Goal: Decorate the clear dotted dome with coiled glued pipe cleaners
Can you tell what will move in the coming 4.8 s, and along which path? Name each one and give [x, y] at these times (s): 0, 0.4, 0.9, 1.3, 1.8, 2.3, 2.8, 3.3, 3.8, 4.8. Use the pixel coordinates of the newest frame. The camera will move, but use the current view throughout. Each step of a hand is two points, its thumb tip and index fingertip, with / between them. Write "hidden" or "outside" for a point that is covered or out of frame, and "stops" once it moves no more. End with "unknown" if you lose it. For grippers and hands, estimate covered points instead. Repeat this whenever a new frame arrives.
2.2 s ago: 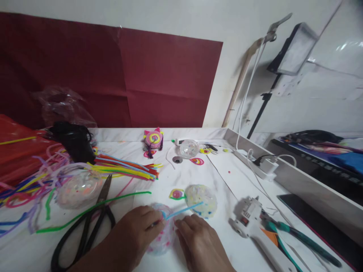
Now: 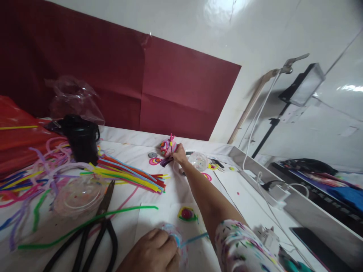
light blue pipe cleaner: [192, 240] [192, 240] [191, 241] [193, 239] [197, 240] [194, 229] [187, 218] [182, 219] [178, 223] [188, 220]
clear dome with pink dots: [176, 248] [176, 248] [175, 253] [175, 262] [176, 266] [181, 264] [182, 265] [179, 266] [180, 266] [179, 263]
left hand: [175, 247]/[176, 258] [176, 249]/[174, 258] [183, 262]/[177, 262] [175, 266]/[180, 264] [169, 254]/[179, 263] [168, 254]/[184, 257] [171, 257]/[184, 259] [168, 246]/[182, 257] [171, 247]/[182, 255] [175, 245]/[179, 249]
right hand: [170, 149]/[173, 146] [170, 149]/[172, 146] [169, 148]/[172, 144] [181, 154]/[176, 151] [199, 271]/outside [190, 241]/[190, 244] [180, 237]/[185, 239] [179, 244]/[184, 237] [176, 240]/[180, 234] [185, 243]/[190, 238]

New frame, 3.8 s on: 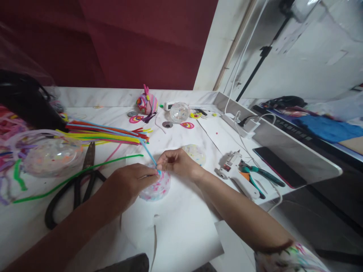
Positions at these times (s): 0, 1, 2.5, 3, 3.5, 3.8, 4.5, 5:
light blue pipe cleaner: [153, 160] [161, 156] [166, 158] [164, 153] [164, 156] [164, 158] [164, 157] [160, 164]
right hand: [152, 171]/[158, 168] [157, 170]/[165, 168] [158, 169]/[172, 171] [161, 164]/[165, 167] [245, 179]/[240, 175] [242, 181]/[238, 174] [186, 189]/[170, 179] [169, 183]/[152, 176]

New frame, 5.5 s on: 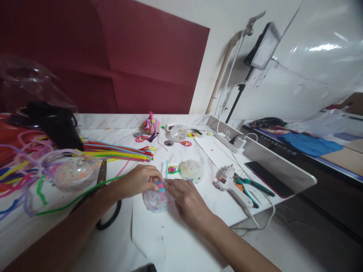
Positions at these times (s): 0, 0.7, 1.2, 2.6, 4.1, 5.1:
light blue pipe cleaner: [166, 176] [164, 177] [168, 171] [170, 171] [174, 173] [177, 176]
white hot glue gun: [230, 183] [230, 183] [230, 183] [238, 187] [207, 194] [204, 199]
left hand: [158, 185]/[160, 185] [161, 186]/[161, 191] [159, 180]/[165, 187] [162, 183]/[165, 190] [160, 183]/[173, 182] [160, 183]/[172, 177]
right hand: [176, 196]/[160, 187] [178, 195]/[166, 176] [215, 191]/[205, 178] [237, 202]/[252, 216] [203, 205]/[201, 207] [201, 210]/[199, 224]

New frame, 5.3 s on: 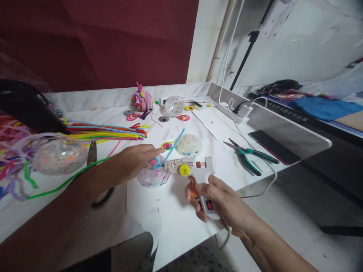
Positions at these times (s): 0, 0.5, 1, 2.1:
white hot glue gun: [197, 173] [197, 170] [194, 164] [194, 177]
left hand: [150, 160]/[165, 153] [149, 160]/[164, 152] [146, 160]/[164, 148] [146, 162]/[148, 165]
right hand: [192, 186]/[192, 200] [193, 182]/[192, 195] [189, 175]/[187, 188] [188, 189]/[187, 207]

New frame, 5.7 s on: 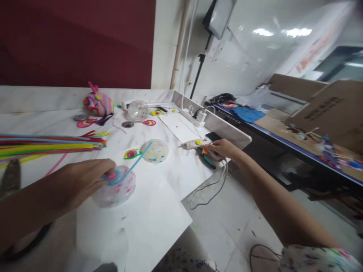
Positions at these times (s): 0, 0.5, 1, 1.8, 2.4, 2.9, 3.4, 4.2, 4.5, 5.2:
light blue pipe cleaner: [133, 165] [135, 168] [134, 166] [129, 161] [126, 158] [122, 158] [122, 158] [120, 160] stops
clear dome with pink dots: [115, 188] [114, 190] [113, 192] [114, 191] [115, 191] [115, 191] [114, 193] [112, 195] stops
left hand: [102, 176]/[107, 177] [105, 181]/[108, 182] [104, 182]/[109, 182] [106, 180]/[119, 177] unknown
right hand: [204, 146]/[211, 153] [197, 148]/[200, 150] [118, 175]/[132, 178] [125, 168]/[132, 171] [119, 170]/[129, 170] [115, 171]/[128, 171] [119, 171]/[128, 171] [116, 172]/[126, 172] stops

